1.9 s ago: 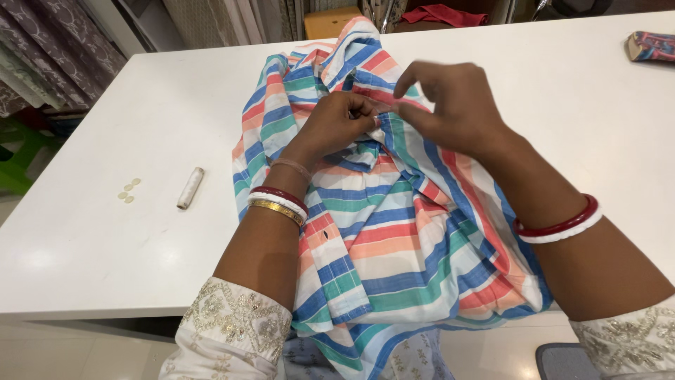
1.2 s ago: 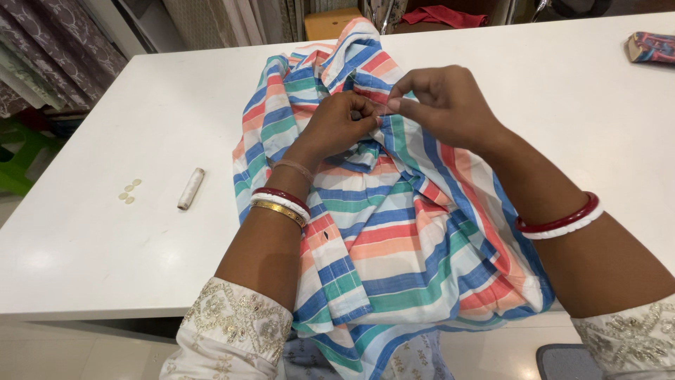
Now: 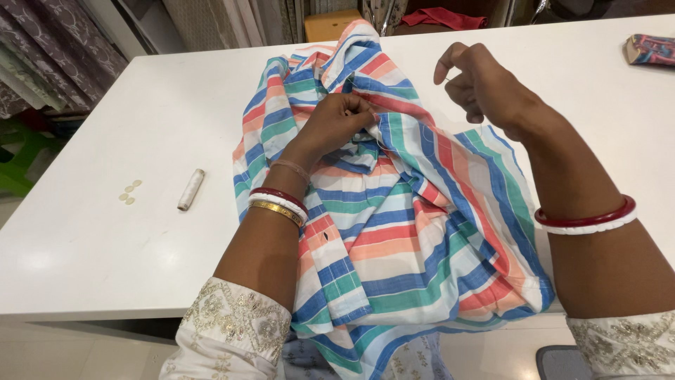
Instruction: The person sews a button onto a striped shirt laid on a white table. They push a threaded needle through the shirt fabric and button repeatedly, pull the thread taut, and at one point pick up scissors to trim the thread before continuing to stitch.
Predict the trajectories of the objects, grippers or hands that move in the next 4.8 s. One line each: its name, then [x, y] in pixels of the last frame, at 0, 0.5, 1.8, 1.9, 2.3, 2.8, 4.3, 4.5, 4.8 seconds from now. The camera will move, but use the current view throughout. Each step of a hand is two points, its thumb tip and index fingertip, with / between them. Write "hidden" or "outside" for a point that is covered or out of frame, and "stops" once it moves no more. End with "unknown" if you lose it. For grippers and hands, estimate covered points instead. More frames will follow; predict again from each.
sewing needle with white thread: [378, 118] [381, 115] [393, 121] [393, 122] stops
left hand: [372, 118]/[372, 124] [375, 119]/[377, 120] [377, 127]/[364, 137] [376, 127]/[365, 137] [376, 127]/[365, 137] stops
right hand: [456, 58]/[440, 84] [395, 120]/[387, 111] [407, 132]/[403, 126] stops

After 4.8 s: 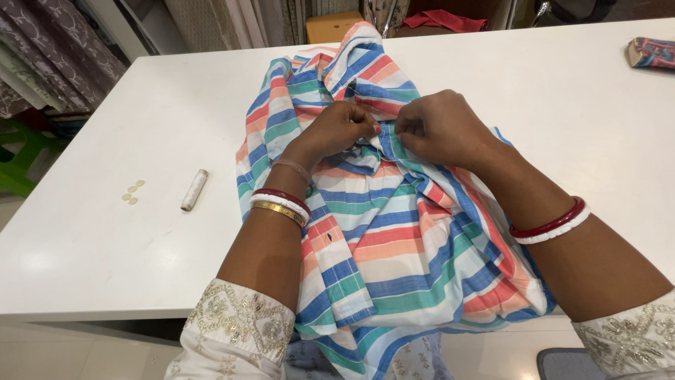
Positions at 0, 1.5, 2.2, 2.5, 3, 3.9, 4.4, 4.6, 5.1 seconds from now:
left hand: [378, 130]/[372, 139] [380, 133]/[377, 127] [381, 131]/[378, 123] [381, 129]/[380, 119] [381, 125]/[374, 118] stops
right hand: [407, 138]/[400, 130] [399, 140]/[401, 141] [397, 137]/[397, 138] [398, 137]/[397, 138] [396, 132]/[397, 134] [395, 124]/[398, 131] stops

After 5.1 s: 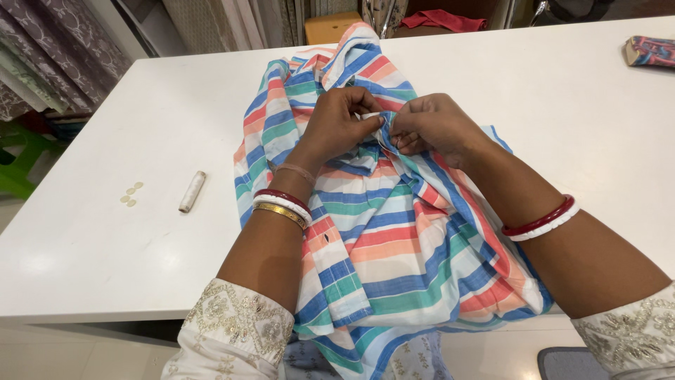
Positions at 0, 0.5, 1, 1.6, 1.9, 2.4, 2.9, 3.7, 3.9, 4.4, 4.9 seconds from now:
sewing needle with white thread: [388, 129] [388, 129] [388, 129] [388, 126] [388, 123] [386, 121] [390, 116] [572, 44] [593, 38] [389, 126] [396, 116]
right hand: [393, 124]/[395, 132] [390, 124]/[392, 132] [391, 126]/[393, 132] [393, 131]/[395, 134] [393, 123]/[395, 128] [394, 119]/[397, 115] [394, 118]/[394, 123] [582, 48]/[574, 41] [591, 36]/[592, 47] [396, 131]/[398, 129] [400, 113]/[398, 120]

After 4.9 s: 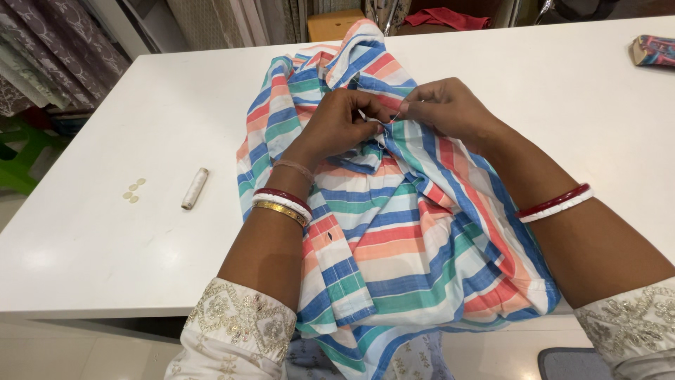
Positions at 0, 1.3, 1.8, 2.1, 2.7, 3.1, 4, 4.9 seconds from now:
sewing needle with white thread: [399, 113] [383, 119] [383, 121] [391, 124] [387, 123] [387, 118] [381, 120] [380, 120]
left hand: [379, 129]/[386, 121] [380, 122]/[383, 120] [376, 131]/[379, 126] [374, 125]/[374, 121] [375, 126]/[376, 119] [377, 129]/[383, 119] [379, 123]/[378, 124] [377, 124]/[373, 127]
right hand: [403, 110]/[401, 117] [434, 75]/[423, 92] [398, 107]/[397, 94] [400, 126]/[401, 119] [394, 125]/[394, 118] [401, 122]/[393, 115] [397, 130]/[394, 104] [448, 52]/[445, 47]

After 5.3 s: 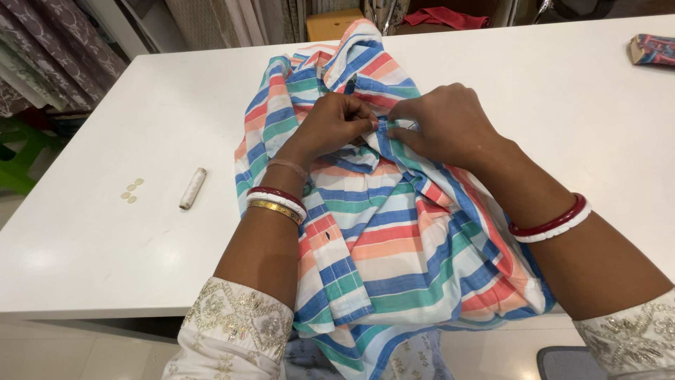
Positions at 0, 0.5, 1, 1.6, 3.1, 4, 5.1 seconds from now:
sewing needle with white thread: [384, 122] [420, 69] [551, 7] [381, 125] [380, 119] [388, 129] [384, 127]
right hand: [394, 136]/[395, 120] [424, 66]/[425, 63] outside/[556, 31] [392, 134]/[389, 127] [391, 118]/[381, 109] [403, 137]/[395, 129] [396, 137]/[392, 129]

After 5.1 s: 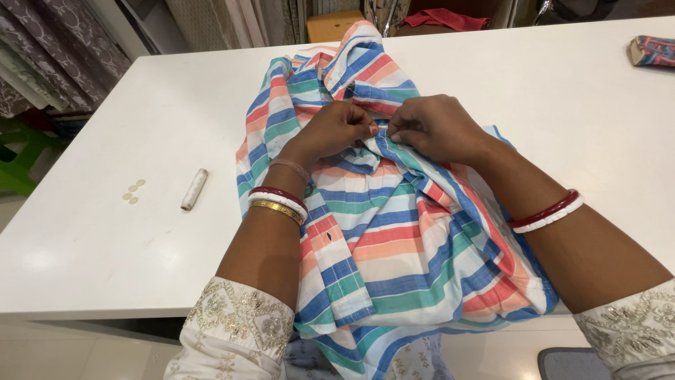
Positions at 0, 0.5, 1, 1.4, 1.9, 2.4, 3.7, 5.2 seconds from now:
right hand: [396, 139]/[392, 130] [399, 139]/[394, 130] [396, 138]/[392, 131] [393, 136]/[391, 128] [381, 149]/[376, 130] [381, 141]/[378, 130] [409, 125]/[407, 114] [397, 131]/[389, 124]

